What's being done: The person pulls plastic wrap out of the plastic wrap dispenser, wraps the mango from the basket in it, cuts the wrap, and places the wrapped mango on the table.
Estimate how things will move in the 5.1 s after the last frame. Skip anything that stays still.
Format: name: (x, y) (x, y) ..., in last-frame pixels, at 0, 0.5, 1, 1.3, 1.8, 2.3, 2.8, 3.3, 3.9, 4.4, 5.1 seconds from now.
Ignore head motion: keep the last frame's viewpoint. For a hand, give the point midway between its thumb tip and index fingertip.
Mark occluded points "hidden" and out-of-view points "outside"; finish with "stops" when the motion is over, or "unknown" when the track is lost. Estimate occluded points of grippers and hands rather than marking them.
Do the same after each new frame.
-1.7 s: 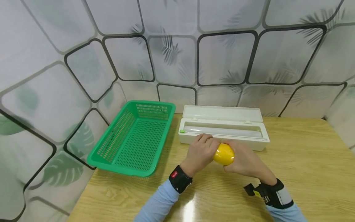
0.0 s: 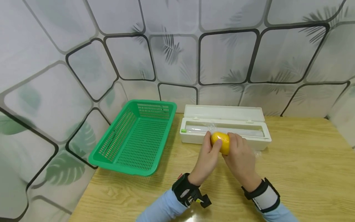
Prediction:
yellow mango in clear plastic wrap: (221, 143) (219, 146) (217, 151) (217, 153) (218, 156) (220, 163) (221, 170) (222, 175) (212, 155) (216, 154) (218, 159)
left hand: (216, 134) (216, 134) (216, 135) (221, 137) (226, 147) (227, 158) (228, 162) (229, 167) (210, 136) (211, 137) (222, 151)
right hand: (226, 141) (223, 142) (216, 149) (217, 152) (214, 159) (216, 169) (216, 175) (219, 178) (210, 157) (213, 157) (214, 170)

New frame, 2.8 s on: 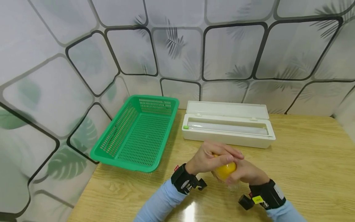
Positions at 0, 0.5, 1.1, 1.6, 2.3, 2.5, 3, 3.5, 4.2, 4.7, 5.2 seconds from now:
yellow mango in clear plastic wrap: (225, 168) (225, 174) (215, 153) (219, 153) (222, 158) (222, 153) (228, 150) (227, 143) (228, 150) (221, 145) (225, 147)
left hand: (232, 161) (232, 166) (213, 134) (215, 135) (226, 150) (225, 140) (230, 140) (227, 134) (224, 147) (218, 145) (222, 148)
right hand: (219, 174) (223, 178) (213, 155) (216, 155) (217, 168) (218, 164) (222, 158) (223, 148) (230, 147) (227, 142) (226, 142)

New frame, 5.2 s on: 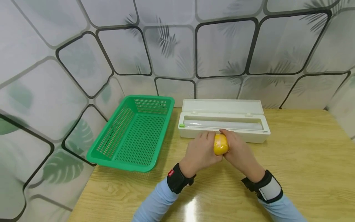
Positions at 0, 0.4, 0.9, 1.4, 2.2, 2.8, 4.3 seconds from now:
right hand: (222, 139) (221, 142) (221, 141) (223, 142) (216, 140) (214, 146) (223, 147)

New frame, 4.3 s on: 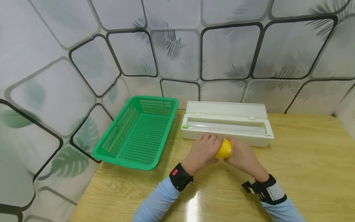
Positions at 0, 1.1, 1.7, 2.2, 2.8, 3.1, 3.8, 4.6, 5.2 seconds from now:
yellow mango in clear plastic wrap: (222, 149) (218, 147) (222, 154) (221, 156) (219, 147) (220, 143) (218, 141) (220, 144) (218, 148)
left hand: (220, 148) (216, 147) (222, 156) (221, 157) (215, 147) (214, 142) (213, 143) (219, 136) (212, 140)

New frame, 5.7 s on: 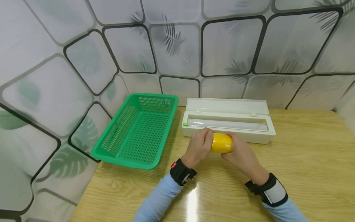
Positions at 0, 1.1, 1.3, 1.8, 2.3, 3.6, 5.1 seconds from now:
yellow mango in clear plastic wrap: (220, 143) (224, 137) (225, 137) (224, 137) (223, 135) (224, 155) hidden
left hand: (212, 134) (217, 134) (219, 136) (218, 138) (216, 134) (218, 155) unknown
right hand: (224, 144) (229, 139) (229, 139) (229, 139) (232, 137) (231, 157) unknown

